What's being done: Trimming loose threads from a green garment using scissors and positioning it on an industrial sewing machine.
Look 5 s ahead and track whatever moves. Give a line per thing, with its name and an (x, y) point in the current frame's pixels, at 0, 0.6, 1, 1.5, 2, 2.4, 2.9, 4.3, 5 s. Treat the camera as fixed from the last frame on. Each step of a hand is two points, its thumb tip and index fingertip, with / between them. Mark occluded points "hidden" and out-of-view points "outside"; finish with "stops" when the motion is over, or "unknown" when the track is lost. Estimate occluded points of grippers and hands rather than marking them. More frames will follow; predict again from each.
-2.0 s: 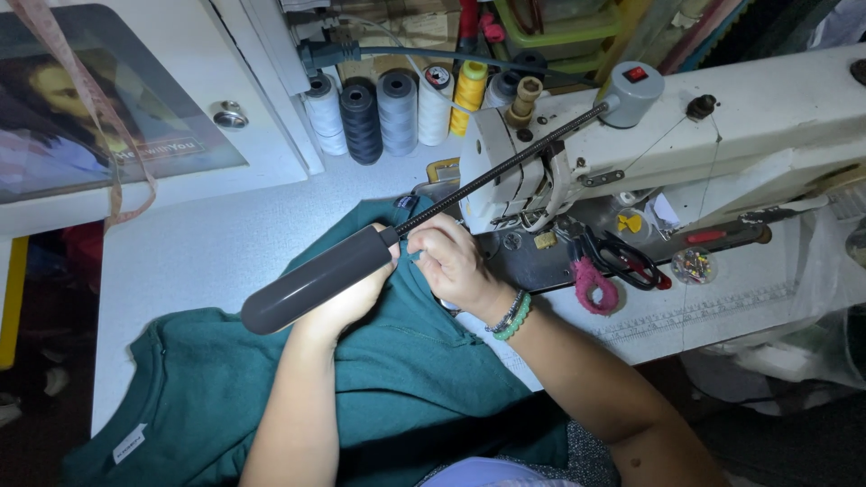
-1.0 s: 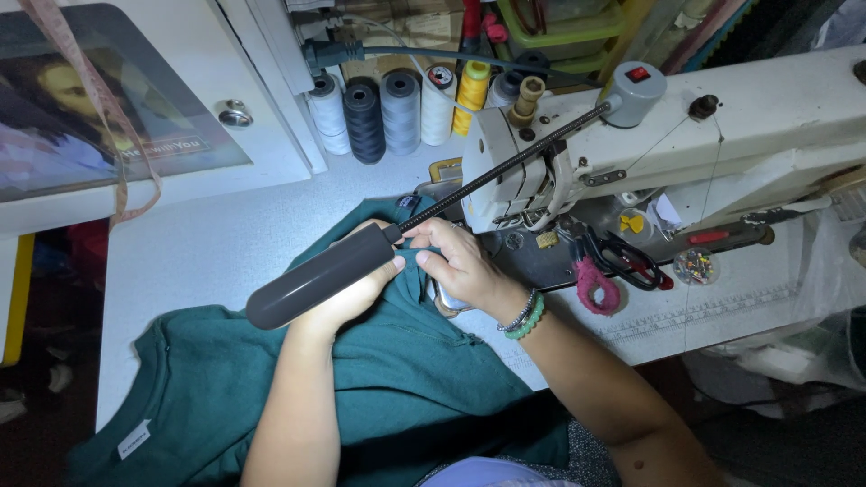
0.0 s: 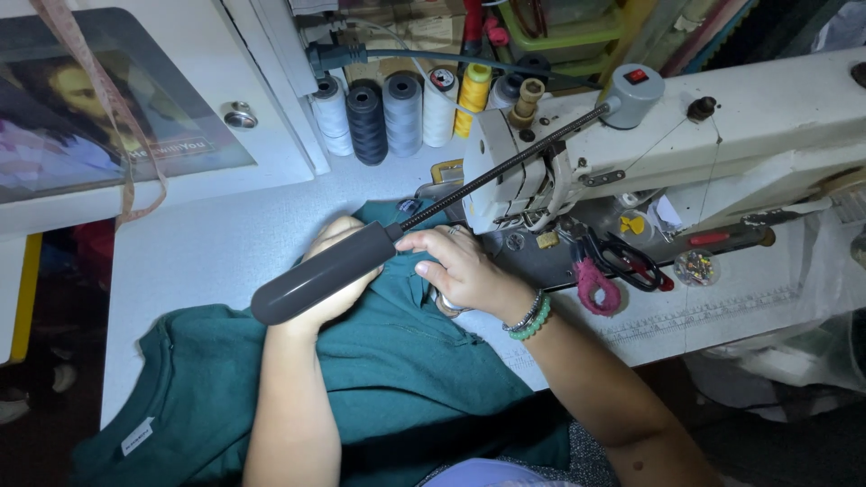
left hand: (408, 267)/(406, 240) (406, 260)/(404, 237) (406, 260)/(404, 244) (422, 268)/(408, 249) (401, 247)/(400, 243) (410, 263)/(404, 250) (408, 262)/(406, 250) (417, 262)/(406, 257) (408, 267)/(395, 242)
right hand: (413, 259)/(397, 243) (415, 269)/(407, 251) (423, 250)/(410, 248) (424, 248)/(409, 247) (424, 251)/(413, 248) (428, 251)/(415, 250) (430, 248)/(413, 249) (426, 252)/(423, 265) (417, 262)/(405, 248)

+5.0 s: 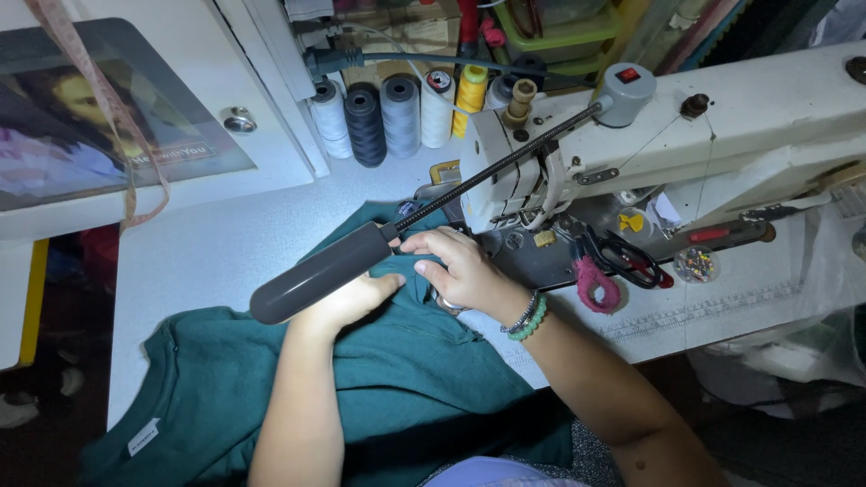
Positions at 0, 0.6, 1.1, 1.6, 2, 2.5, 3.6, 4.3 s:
red thread snips: (644, 265) (644, 265) (644, 265) (644, 265) (644, 265) (644, 265) (640, 273) (629, 255)
left hand: (406, 265)/(393, 242) (394, 274)/(401, 270) (405, 269)/(407, 272) (411, 270)/(411, 275) (414, 276)/(410, 276) (409, 275)/(411, 250) (396, 292)/(408, 278) (389, 286)/(404, 269)
right hand: (415, 261)/(402, 247) (416, 269)/(400, 256) (418, 269)/(404, 244) (416, 269)/(405, 244) (417, 269)/(405, 249) (416, 265)/(406, 247) (633, 295)/(638, 282) (630, 284)/(620, 263)

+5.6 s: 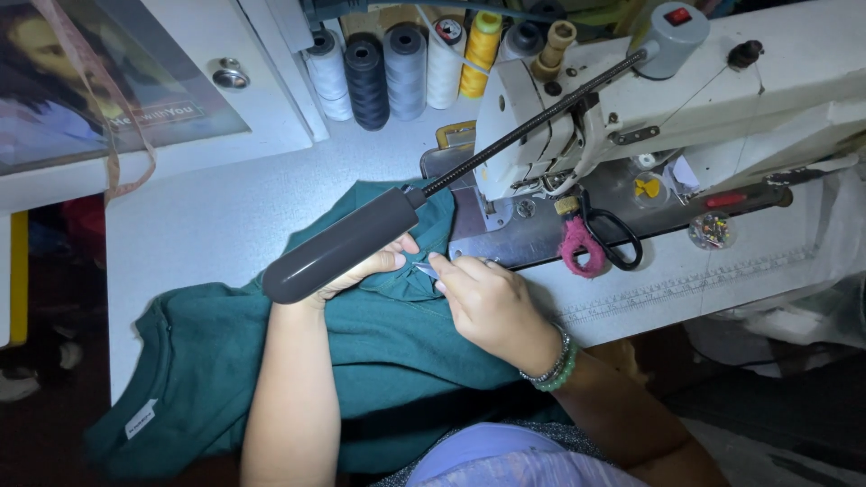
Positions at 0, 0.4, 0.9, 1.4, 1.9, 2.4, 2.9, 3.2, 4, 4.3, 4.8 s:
green shirt: (345, 349) (346, 350) (347, 350) (348, 351) (354, 362) (361, 378) (319, 381) (321, 378) (350, 360) (390, 357) (260, 472)
red thread snips: (436, 273) (431, 276) (432, 279) (475, 268) (517, 257) (542, 271) stops
left hand: (413, 268)/(417, 253) (414, 272)/(415, 254) (421, 275)/(421, 259) (413, 275)/(407, 256) (397, 257)/(407, 233) (412, 259)/(411, 237) (425, 261)/(415, 248) (420, 259)/(423, 233) unknown
right hand: (436, 279)/(431, 270) (437, 280)/(428, 270) (438, 285)/(423, 268) (482, 277)/(481, 246) (518, 273)/(515, 242) (454, 292)/(442, 259) (441, 298)/(449, 259) (432, 294)/(459, 249) (476, 256)/(494, 233) (473, 265)/(486, 243) (480, 346)/(499, 318)

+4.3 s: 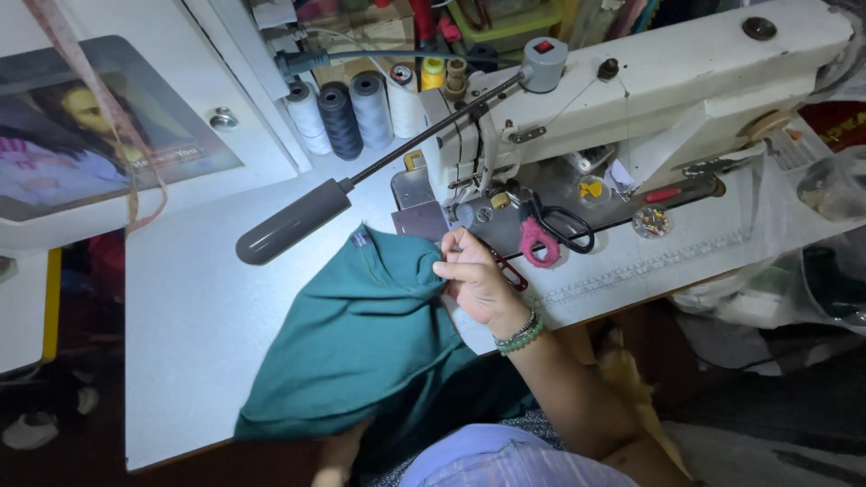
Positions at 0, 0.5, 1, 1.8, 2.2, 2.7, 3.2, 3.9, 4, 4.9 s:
green shirt: (365, 352) (231, 403) (268, 371) (253, 337) (254, 333) (255, 331) (252, 329) (266, 322) (269, 323) (318, 329)
red thread snips: (506, 269) (506, 269) (506, 269) (506, 269) (506, 269) (506, 269) (506, 269) (506, 269) (500, 263) (544, 237)
right hand: (434, 265)/(445, 246) (412, 309)/(425, 284) (422, 299)/(422, 284) (452, 283)/(455, 258) (452, 284)/(452, 264) (456, 277)/(455, 262) (448, 288)/(458, 266) (484, 298)/(473, 288) (501, 295)/(490, 283) (459, 252)/(465, 253)

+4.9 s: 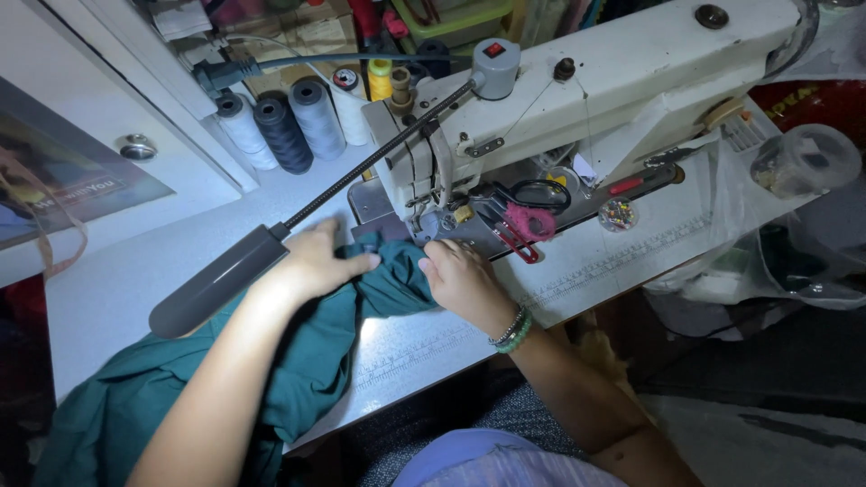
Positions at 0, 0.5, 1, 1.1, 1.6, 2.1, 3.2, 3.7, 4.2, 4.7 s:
green shirt: (277, 363) (231, 371) (227, 370) (225, 368) (221, 357) (224, 357) (224, 359) (250, 340) (264, 312) (263, 334)
left hand: (373, 256)/(347, 232) (379, 302)/(375, 284) (395, 279)/(380, 254) (393, 276)/(377, 230) (385, 242)/(400, 232) (410, 273)/(407, 236) (408, 266)/(400, 233) (386, 221)/(376, 214) (375, 187)/(371, 170) (407, 283)/(414, 253)
right hand: (423, 262)/(430, 260) (425, 262)/(424, 261) (423, 264)/(425, 261) (424, 265)/(431, 269) (419, 265)/(439, 275) (419, 265)/(440, 275) (447, 282)/(420, 277) (442, 281)/(424, 275) (441, 270)/(424, 255) (442, 276)/(421, 257)

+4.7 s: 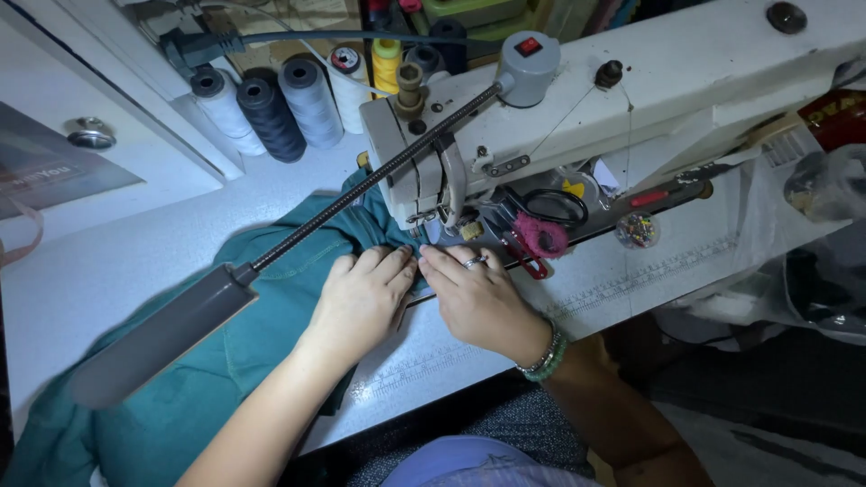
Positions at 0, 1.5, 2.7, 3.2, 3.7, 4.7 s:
green shirt: (244, 349) (250, 338) (251, 336) (252, 336) (254, 334) (257, 329)
left hand: (407, 295)/(416, 264) (438, 307)/(424, 254) (439, 332)/(428, 269) stops
right hand: (446, 292)/(424, 269) (455, 224)/(460, 212) unknown

